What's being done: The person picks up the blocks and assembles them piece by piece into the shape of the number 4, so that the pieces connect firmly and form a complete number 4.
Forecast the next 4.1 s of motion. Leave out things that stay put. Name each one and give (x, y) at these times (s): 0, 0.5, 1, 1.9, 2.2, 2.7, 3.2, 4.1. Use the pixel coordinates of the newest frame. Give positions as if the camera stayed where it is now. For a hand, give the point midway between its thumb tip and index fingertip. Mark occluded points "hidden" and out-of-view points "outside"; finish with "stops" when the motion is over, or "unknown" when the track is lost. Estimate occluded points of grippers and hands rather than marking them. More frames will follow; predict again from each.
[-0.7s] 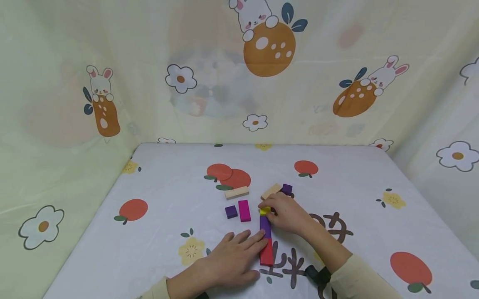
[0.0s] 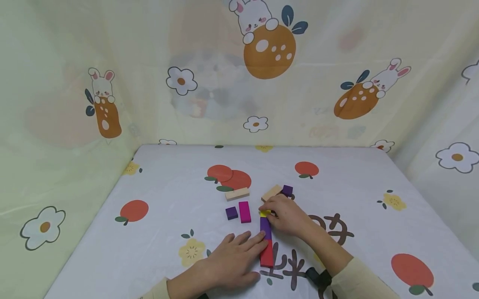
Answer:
right hand: (270, 212) (270, 213) (269, 214) (268, 213) (272, 208) (280, 204) (283, 202) (285, 200)

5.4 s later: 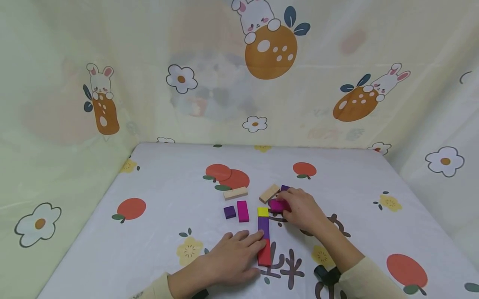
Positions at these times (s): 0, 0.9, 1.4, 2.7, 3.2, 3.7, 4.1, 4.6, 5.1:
right hand: (286, 204) (285, 211) (283, 212) (280, 208) (277, 209) (275, 205) (277, 196) (278, 189) (276, 189)

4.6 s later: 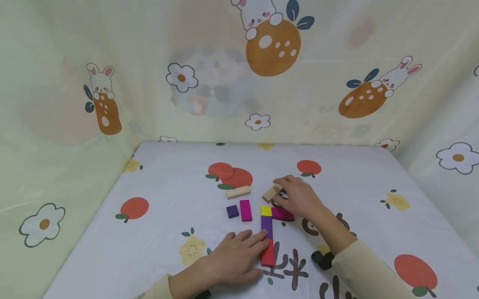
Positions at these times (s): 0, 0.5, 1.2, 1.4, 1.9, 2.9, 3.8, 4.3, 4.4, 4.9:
plain wooden rectangular block: (272, 192) (272, 192) (269, 194) (269, 194) (269, 194) (268, 196) (265, 197) stops
right hand: (281, 189) (279, 188) (275, 191) (275, 192) (274, 192) (271, 196) (268, 197) (268, 199) stops

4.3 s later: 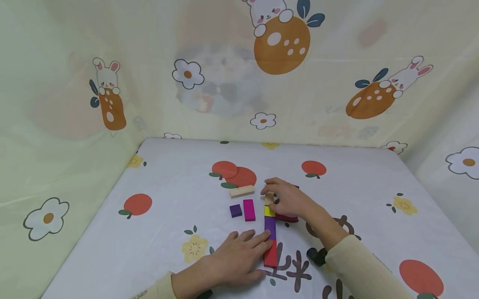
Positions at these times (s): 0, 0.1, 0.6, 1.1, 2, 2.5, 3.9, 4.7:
right hand: (273, 199) (273, 199) (273, 201) (273, 201) (272, 200) (272, 199) (278, 219) (277, 220)

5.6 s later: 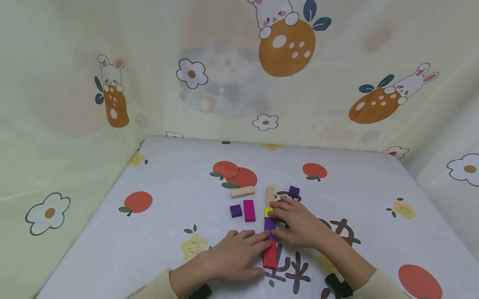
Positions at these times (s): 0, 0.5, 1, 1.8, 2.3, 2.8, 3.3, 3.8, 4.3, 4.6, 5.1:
left hand: (277, 255) (276, 254) (274, 244) (267, 219) (259, 207) (257, 205) (250, 215) (252, 212) (259, 213) stops

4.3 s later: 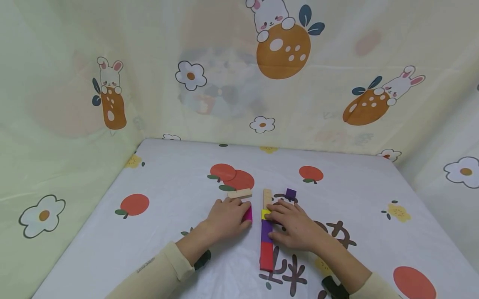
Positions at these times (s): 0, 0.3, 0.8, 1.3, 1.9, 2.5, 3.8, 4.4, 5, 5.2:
magenta rectangular block: (248, 213) (249, 213) (249, 209) (251, 209) (252, 209) (252, 215) (256, 213) (258, 213) (254, 213) (253, 213)

